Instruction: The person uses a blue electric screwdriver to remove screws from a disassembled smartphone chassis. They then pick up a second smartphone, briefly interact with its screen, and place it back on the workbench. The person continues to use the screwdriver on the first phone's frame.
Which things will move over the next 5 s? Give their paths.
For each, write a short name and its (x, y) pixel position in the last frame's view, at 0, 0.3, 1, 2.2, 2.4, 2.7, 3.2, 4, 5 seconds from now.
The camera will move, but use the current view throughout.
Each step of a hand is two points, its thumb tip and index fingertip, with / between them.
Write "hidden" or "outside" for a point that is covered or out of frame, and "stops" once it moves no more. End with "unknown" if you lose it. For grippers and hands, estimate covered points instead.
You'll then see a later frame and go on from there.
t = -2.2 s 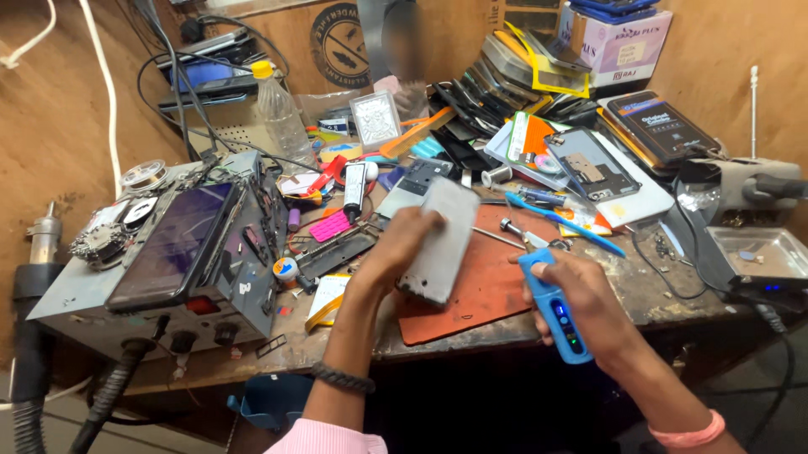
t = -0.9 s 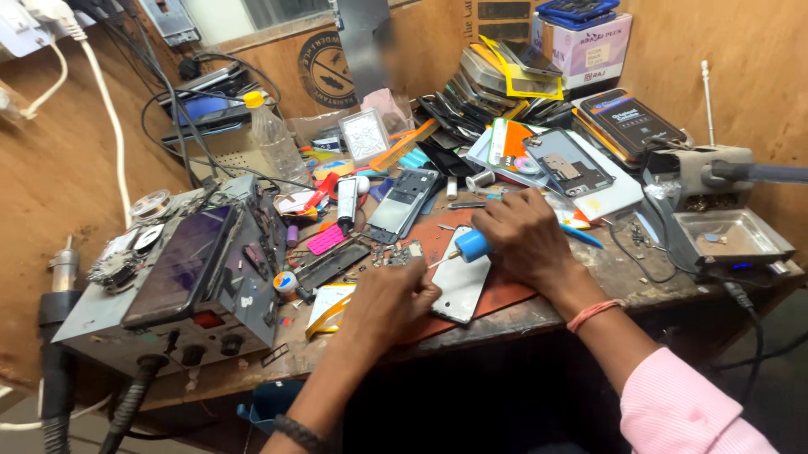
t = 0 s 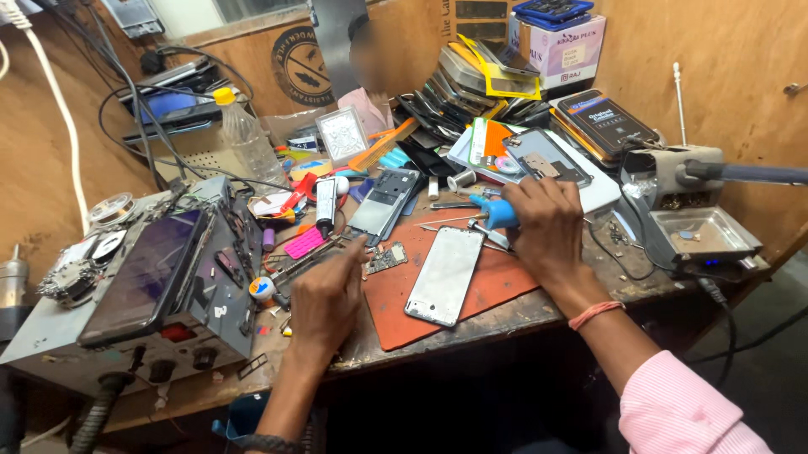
silver smartphone chassis: (444, 275) (444, 275) (448, 274) (440, 253) (441, 247) (453, 209) (424, 227) (377, 230) (382, 234)
blue electric screwdriver: (508, 213) (510, 216) (512, 214) (537, 255) (541, 250) (528, 255) (531, 290) (543, 314) (532, 302)
left hand: (363, 258)/(366, 240) (353, 287)/(351, 277) (449, 293)/(410, 280) (407, 257)/(399, 219) (418, 247)/(384, 203) (428, 230)/(431, 222) (450, 240)/(456, 241) (419, 230)/(405, 224) (369, 218)/(420, 216)
right hand: (513, 214)/(506, 199) (513, 214)/(509, 201) (511, 208)/(515, 201) (499, 269)/(492, 252) (496, 260)/(494, 245) (498, 233)/(500, 219) (486, 262)/(501, 261) (498, 293)/(511, 281) (510, 305)/(516, 273)

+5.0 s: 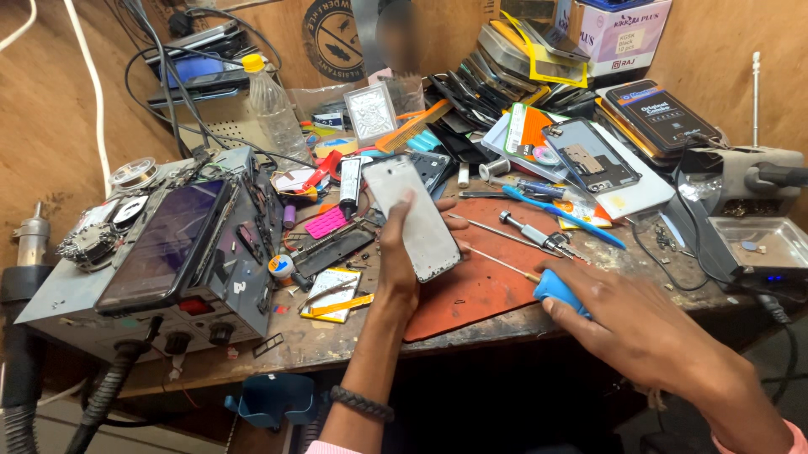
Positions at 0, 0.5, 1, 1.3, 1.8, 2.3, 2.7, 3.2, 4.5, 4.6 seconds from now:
left hand: (399, 200)/(451, 202) (377, 190)/(457, 202) (370, 192)/(452, 200) (364, 194)/(451, 200) (360, 195)/(450, 196) (359, 193)/(451, 196) (357, 194)/(451, 196) (369, 192)/(457, 200) (381, 187)/(461, 199) (384, 187)/(462, 199)
right hand: (545, 303)/(551, 269) (541, 308)/(557, 290) (543, 309)/(557, 291) (543, 315)/(555, 291) (543, 317)/(548, 286) (545, 310)/(551, 284) (541, 315)/(552, 295) (545, 320)/(543, 285) (565, 330)/(536, 289) (560, 327)/(542, 290)

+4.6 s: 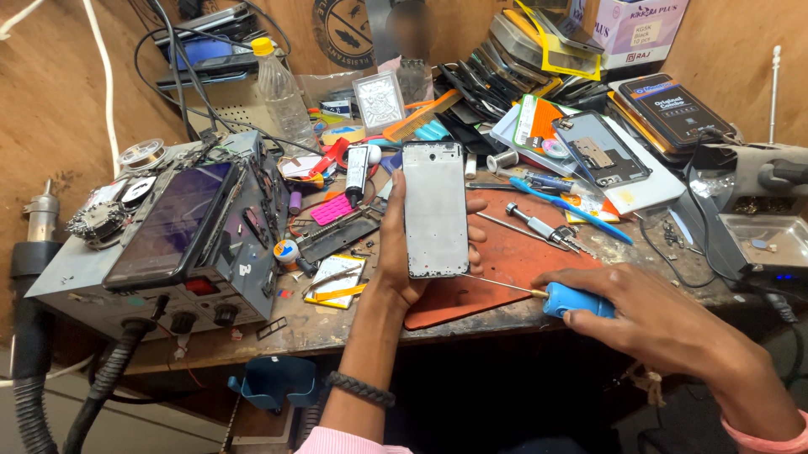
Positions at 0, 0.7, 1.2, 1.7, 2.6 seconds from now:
silver smartphone chassis: (436, 209) (437, 211) (446, 216) (452, 220) (452, 219)
blue electric screwdriver: (582, 304) (575, 307) (569, 311) (566, 316) (558, 315)
left hand: (393, 175)/(471, 189) (394, 176)/(476, 197) (404, 177)/(481, 195) (411, 177)/(493, 216) (410, 176)/(490, 195)
right hand: (566, 321)/(548, 283) (558, 325)/(534, 285) (553, 329)/(529, 291) (549, 331)/(525, 289) (548, 330)/(522, 285)

